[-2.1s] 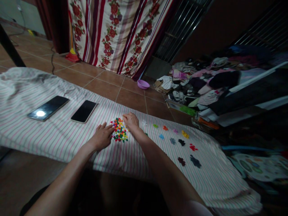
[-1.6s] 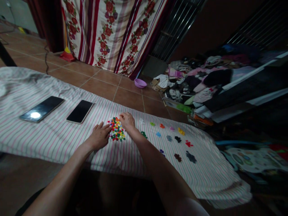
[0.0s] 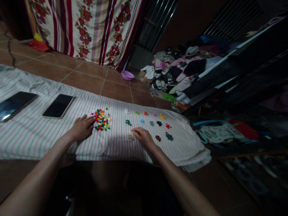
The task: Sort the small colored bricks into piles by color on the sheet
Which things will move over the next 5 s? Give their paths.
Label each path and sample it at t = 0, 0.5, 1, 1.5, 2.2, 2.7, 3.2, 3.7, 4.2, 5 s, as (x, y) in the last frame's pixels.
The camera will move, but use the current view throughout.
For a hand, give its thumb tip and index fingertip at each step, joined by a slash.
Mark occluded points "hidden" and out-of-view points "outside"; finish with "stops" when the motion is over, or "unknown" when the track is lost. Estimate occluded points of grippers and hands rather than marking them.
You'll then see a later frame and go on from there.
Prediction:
small yellow brick: (107, 109) (107, 109) (107, 109) (107, 109) (106, 107) (107, 107) (110, 108) (127, 111) (146, 116) (165, 118)
left hand: (91, 125)/(95, 119) (91, 125)/(95, 119) (91, 124)/(96, 119) (90, 126)/(96, 119) (92, 126)/(97, 119) (92, 126)/(97, 119) (93, 125)/(96, 119) (92, 124)/(96, 120) (96, 119)/(95, 122) (98, 118)/(96, 122)
right hand: (134, 133)/(131, 132) (136, 135)/(130, 134) (131, 129)/(127, 128) (117, 118)/(113, 118) (106, 108)/(106, 107) (107, 108)/(104, 107) (112, 110)/(109, 109) (128, 113)/(126, 111) (148, 117)/(146, 116) (166, 118)/(165, 117)

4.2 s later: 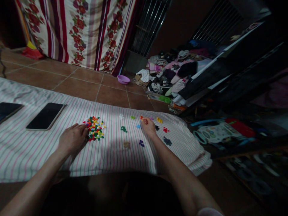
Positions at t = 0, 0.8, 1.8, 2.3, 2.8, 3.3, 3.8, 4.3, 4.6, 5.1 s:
small yellow brick: (141, 121) (161, 122) hidden hidden hidden hidden hidden hidden hidden hidden
small yellow brick: hidden hidden hidden hidden hidden (100, 123) (100, 122) (102, 122) (109, 123) (118, 123)
right hand: (143, 122)/(142, 120) (163, 122)/(161, 121) (157, 121)/(155, 121) (129, 119)/(125, 120) (105, 123)/(101, 124) (102, 124)/(99, 124) (101, 123)/(98, 123) (103, 122)/(102, 126) (110, 123)/(109, 126) (119, 125)/(117, 125)

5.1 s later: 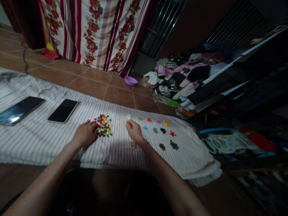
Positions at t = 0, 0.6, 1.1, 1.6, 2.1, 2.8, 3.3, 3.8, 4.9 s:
small yellow brick: (126, 122) (143, 127) (170, 128) (169, 127) (168, 126) hidden hidden hidden hidden
right hand: (127, 125)/(125, 124) (145, 127)/(144, 126) (170, 128)/(169, 127) (170, 129)/(169, 128) (170, 129)/(169, 127) (169, 131)/(166, 128) (172, 127)/(168, 125) (143, 122)/(138, 121) (113, 125)/(110, 125)

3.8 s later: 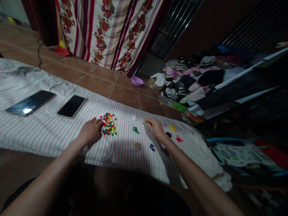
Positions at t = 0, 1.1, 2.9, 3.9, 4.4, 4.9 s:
small yellow brick: hidden (116, 123) (172, 129) (176, 128) (175, 128) hidden
left hand: (99, 128)/(103, 123) (100, 128)/(103, 125) (105, 124)/(103, 126) (104, 126)/(102, 126) (105, 127)/(104, 126) (104, 124)/(103, 125)
right hand: (148, 124)/(143, 122) (118, 124)/(115, 124) (171, 131)/(170, 130) (178, 129)/(176, 127) (177, 131)/(175, 126) (172, 127)/(169, 125)

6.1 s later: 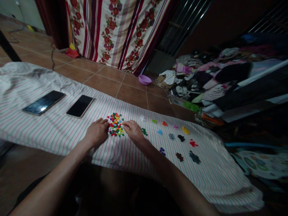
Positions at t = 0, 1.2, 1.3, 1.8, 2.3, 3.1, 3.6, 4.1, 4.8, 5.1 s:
small white brick: (122, 124) (125, 125) (126, 124) (135, 121) (148, 120) (144, 118) (143, 118) (143, 118) stops
left hand: (105, 130)/(110, 126) (107, 127)/(110, 128) (108, 127)/(110, 128) (109, 125)/(109, 127) stops
right hand: (125, 127)/(122, 126) (126, 126)/(125, 126) (127, 126)/(125, 126) (137, 123)/(135, 122) (149, 121)/(147, 120) (144, 120)/(143, 117) (143, 120)/(142, 117) (142, 120)/(141, 116) (140, 118)/(140, 114) (140, 118)/(140, 113)

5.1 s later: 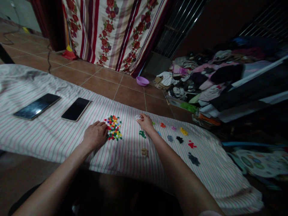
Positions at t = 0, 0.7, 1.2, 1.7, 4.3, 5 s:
right hand: (138, 120)/(139, 115) (131, 127)/(127, 127) (123, 135)/(121, 135) (123, 135)/(119, 134) unknown

